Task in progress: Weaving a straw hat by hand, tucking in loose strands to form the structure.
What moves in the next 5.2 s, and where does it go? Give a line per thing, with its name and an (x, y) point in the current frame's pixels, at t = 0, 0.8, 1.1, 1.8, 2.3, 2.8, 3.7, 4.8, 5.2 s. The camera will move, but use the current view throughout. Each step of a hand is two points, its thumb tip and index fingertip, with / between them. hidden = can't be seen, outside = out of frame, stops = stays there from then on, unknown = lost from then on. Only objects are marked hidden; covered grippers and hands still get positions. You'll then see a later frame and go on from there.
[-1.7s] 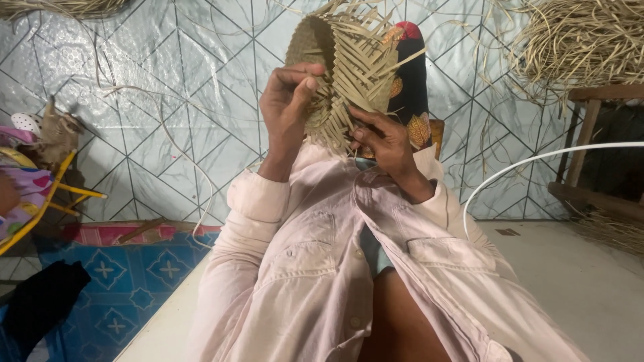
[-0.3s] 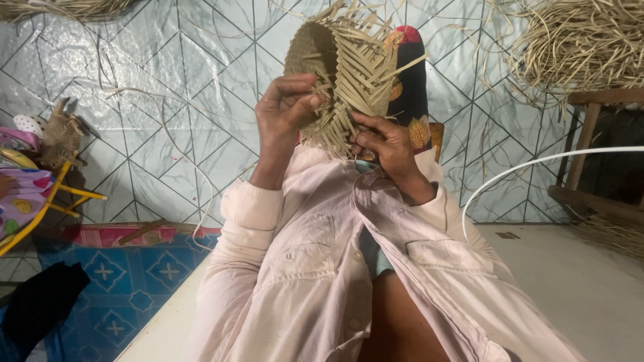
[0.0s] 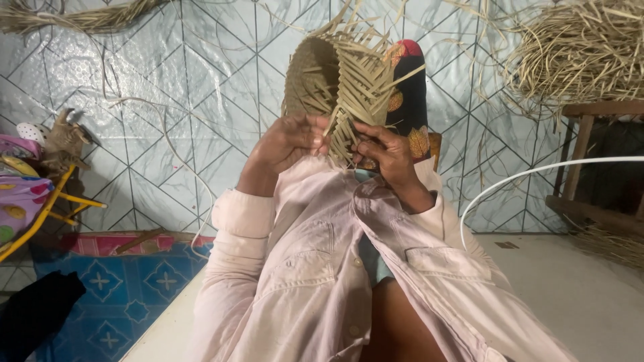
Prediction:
left hand: (322, 140)/(327, 122) (322, 100)/(313, 98) (322, 98)/(312, 97) (321, 96)/(315, 99) (318, 97)/(310, 97) (318, 99)/(307, 89) stops
right hand: (359, 148)/(356, 125) (355, 144)/(352, 123) (354, 140)/(350, 119) (349, 135)/(341, 116) (345, 135)/(335, 115) (347, 137)/(337, 117) (350, 142)/(338, 117) (346, 139)/(335, 116) (347, 137)/(337, 115)

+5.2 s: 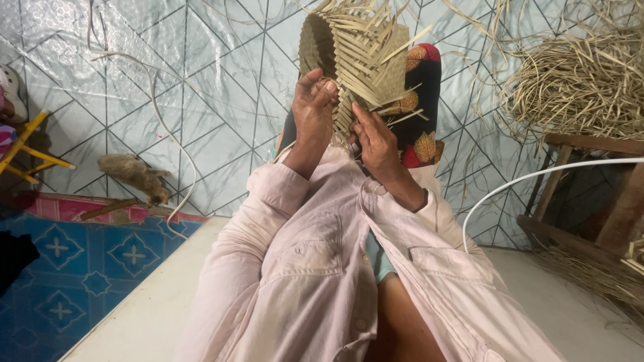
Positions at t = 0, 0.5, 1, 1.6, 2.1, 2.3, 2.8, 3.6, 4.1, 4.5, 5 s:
partly woven straw hat: (351, 64) (352, 64) (353, 63) (361, 61) (361, 67) (360, 67) (363, 66) (365, 63) (363, 69) stops
small thin knife: hidden hidden hidden hidden hidden hidden hidden hidden (379, 108) (400, 103) (402, 92)
left hand: (332, 84)/(318, 72) (334, 85)/(319, 69) (338, 84)/(332, 68) (348, 84)/(345, 77) (351, 93)/(348, 89) (347, 86)/(343, 75) (349, 90)/(349, 77) (346, 72)/(343, 71) (359, 95)/(356, 79) (362, 83)/(365, 67) (363, 85)/(355, 83)
right hand: (357, 126)/(352, 102) (358, 126)/(353, 102) (362, 126)/(357, 102) (364, 125)/(362, 100) (371, 132)/(364, 99) (368, 134)/(364, 109) (394, 160)/(385, 134) (372, 169)/(371, 151) (355, 109)/(372, 106) (372, 113)/(378, 119) (399, 109)/(387, 92)

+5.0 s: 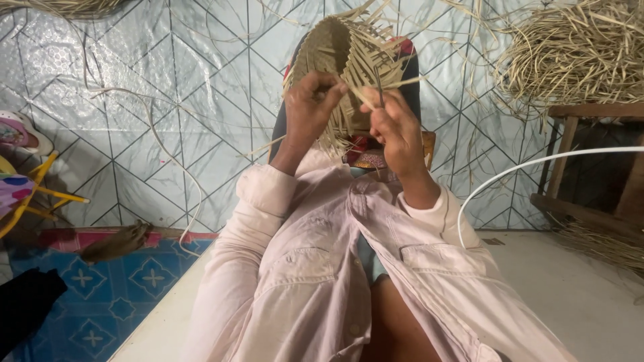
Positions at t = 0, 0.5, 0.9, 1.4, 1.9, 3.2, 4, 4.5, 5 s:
partly woven straw hat: (342, 72) (345, 73) (345, 77) (346, 72) (339, 80) (341, 80) (337, 83) stops
left hand: (343, 88)/(335, 87) (329, 80)/(317, 77) (331, 88)/(310, 68) (338, 94)/(314, 67) (329, 95)/(315, 77) (337, 89)/(333, 78) (326, 96)/(326, 91) (328, 100)/(326, 98) (328, 106)/(326, 102)
right hand: (377, 108)/(365, 92) (366, 133)/(351, 100) (364, 136)/(351, 106) (377, 141)/(357, 107) (358, 135)/(347, 112) (360, 124)/(345, 102) stops

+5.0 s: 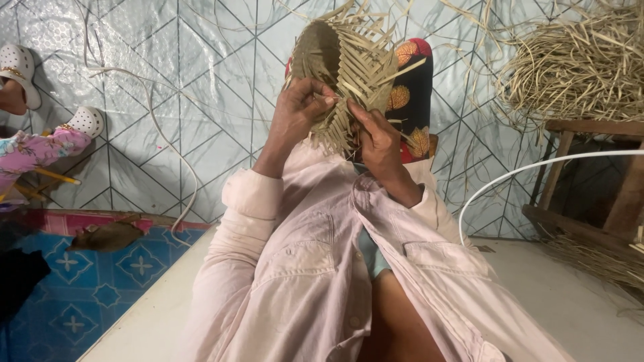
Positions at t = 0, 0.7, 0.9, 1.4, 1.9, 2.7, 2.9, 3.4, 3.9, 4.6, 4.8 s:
left hand: (332, 100)/(330, 95) (333, 93)/(331, 89) (332, 93)/(333, 90) (334, 93)/(332, 90) (341, 94)/(342, 89) (335, 95)/(337, 90) (335, 96)/(338, 90) (333, 94)/(335, 90) (349, 99)/(341, 85) (348, 89)/(344, 84) (349, 92)/(347, 85)
right hand: (361, 120)/(348, 101) (360, 127)/(348, 102) (360, 125)/(348, 101) (361, 127)/(348, 102) (367, 119)/(353, 100) (361, 120)/(348, 102) (361, 121)/(347, 102) (361, 120)/(347, 101) (365, 120)/(354, 95) (370, 128)/(359, 98) (370, 126)/(361, 98)

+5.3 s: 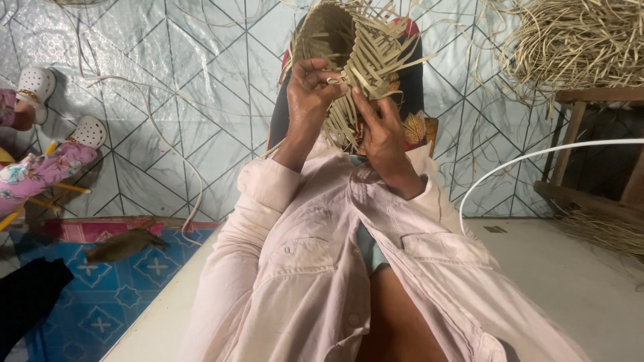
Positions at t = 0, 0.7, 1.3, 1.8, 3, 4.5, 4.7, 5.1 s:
left hand: (342, 88)/(323, 65) (342, 91)/(321, 65) (346, 90)/(323, 55) (342, 85)/(328, 59) (347, 82)/(341, 76) (342, 86)/(338, 80) stops
right hand: (370, 121)/(354, 89) (364, 127)/(368, 117) (377, 120)/(380, 114) (379, 121)/(368, 103) (356, 103)/(360, 101) (365, 86)/(361, 77) (367, 87)/(360, 100) (362, 97)/(363, 108)

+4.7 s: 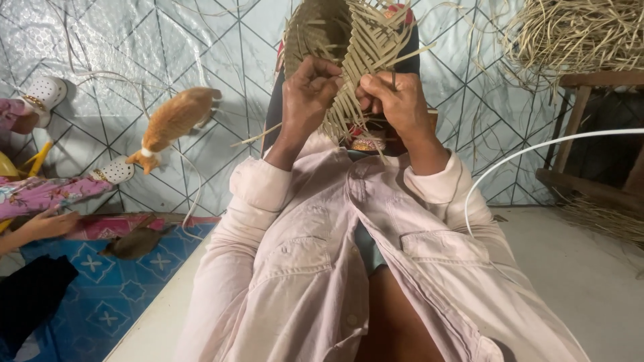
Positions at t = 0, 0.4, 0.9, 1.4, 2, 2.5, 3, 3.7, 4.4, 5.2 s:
partly woven straw hat: (345, 54) (346, 61) (340, 57) (336, 58) stops
left hand: (340, 82)/(335, 75) (341, 87)/(336, 77) (347, 88)/(344, 78) (331, 79)/(331, 74) (323, 81)/(324, 77) (325, 82)/(323, 76) (324, 86)/(325, 84) (324, 87)/(317, 66) (322, 83)/(314, 63) (332, 91)/(322, 79)
right hand: (366, 81)/(359, 94) (361, 91)/(362, 102) (360, 94)/(364, 95) (363, 72)/(366, 73) (365, 81)/(370, 77) (360, 88)/(368, 84) (352, 81)/(365, 79) (359, 79)/(366, 73) (364, 113)/(354, 88) (360, 119)/(350, 98)

